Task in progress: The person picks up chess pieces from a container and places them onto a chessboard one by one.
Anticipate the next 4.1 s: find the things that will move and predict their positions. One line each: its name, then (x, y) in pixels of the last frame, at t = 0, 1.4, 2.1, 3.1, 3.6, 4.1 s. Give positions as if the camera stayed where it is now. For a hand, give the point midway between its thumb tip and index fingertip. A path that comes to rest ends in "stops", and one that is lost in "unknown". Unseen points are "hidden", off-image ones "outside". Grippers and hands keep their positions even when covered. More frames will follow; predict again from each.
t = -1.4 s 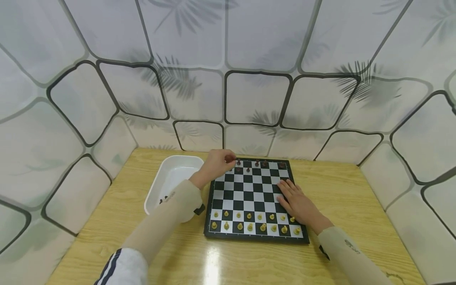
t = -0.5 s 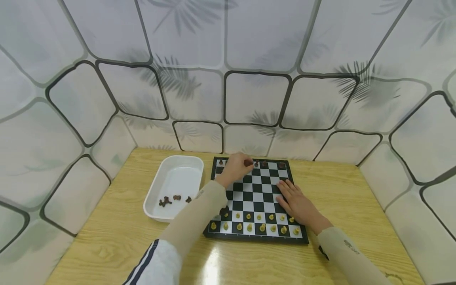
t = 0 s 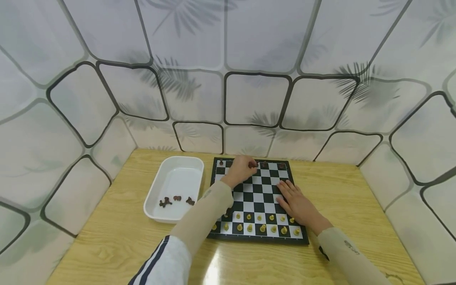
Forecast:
left hand: (256, 167) (258, 171) (259, 168) (219, 153) (188, 176) (183, 193)

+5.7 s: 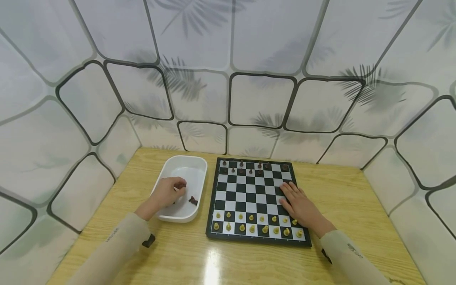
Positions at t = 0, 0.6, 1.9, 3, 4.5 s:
dark brown chess knight: (181, 185) (181, 180) (217, 155) (230, 157) (232, 161)
left hand: (186, 186) (191, 178) (224, 156) (234, 161) (234, 165)

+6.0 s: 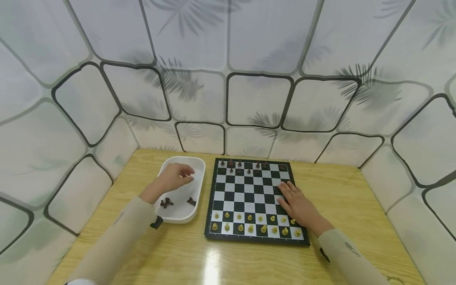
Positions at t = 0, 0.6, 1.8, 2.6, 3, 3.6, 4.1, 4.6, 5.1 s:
dark brown chess knight: (192, 203) (192, 203) (193, 200) (191, 186) (190, 184) (190, 180) (194, 172) (207, 164) (224, 159)
left hand: (194, 176) (193, 198) (195, 202) (191, 187) (190, 185) (189, 180) (193, 174) (208, 164) (227, 160)

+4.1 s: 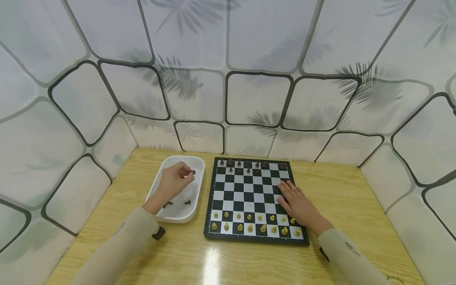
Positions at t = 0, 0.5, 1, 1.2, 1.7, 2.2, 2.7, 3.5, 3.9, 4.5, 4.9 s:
dark brown chess knight: (193, 172) (206, 164) (223, 158) (232, 160) (249, 159) (260, 158) (268, 158) (276, 163) stops
left hand: (192, 173) (207, 163) (226, 159) (234, 162) (252, 162) (265, 161) (273, 161) (279, 167) stops

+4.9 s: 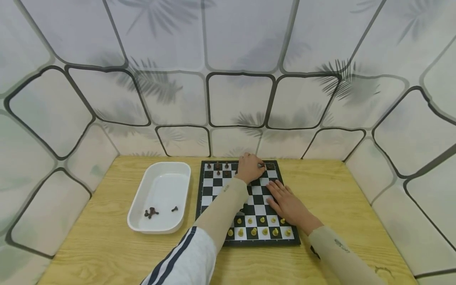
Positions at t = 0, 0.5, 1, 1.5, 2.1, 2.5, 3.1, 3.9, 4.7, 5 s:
left hand: (264, 165) (265, 164) (264, 164) (263, 156) (230, 149) (204, 154) (176, 181) (175, 206) stops

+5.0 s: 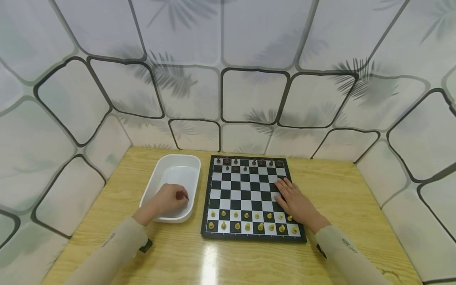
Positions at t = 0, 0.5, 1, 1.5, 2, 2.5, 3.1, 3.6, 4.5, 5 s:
dark brown chess pawn: (186, 196) (180, 191) (178, 186) (177, 180) (191, 172) (217, 162) (245, 166) (255, 165) (263, 165) (263, 168)
left hand: (187, 199) (183, 194) (183, 188) (182, 179) (196, 170) (222, 163) (249, 168) (258, 166) (267, 166) (265, 168)

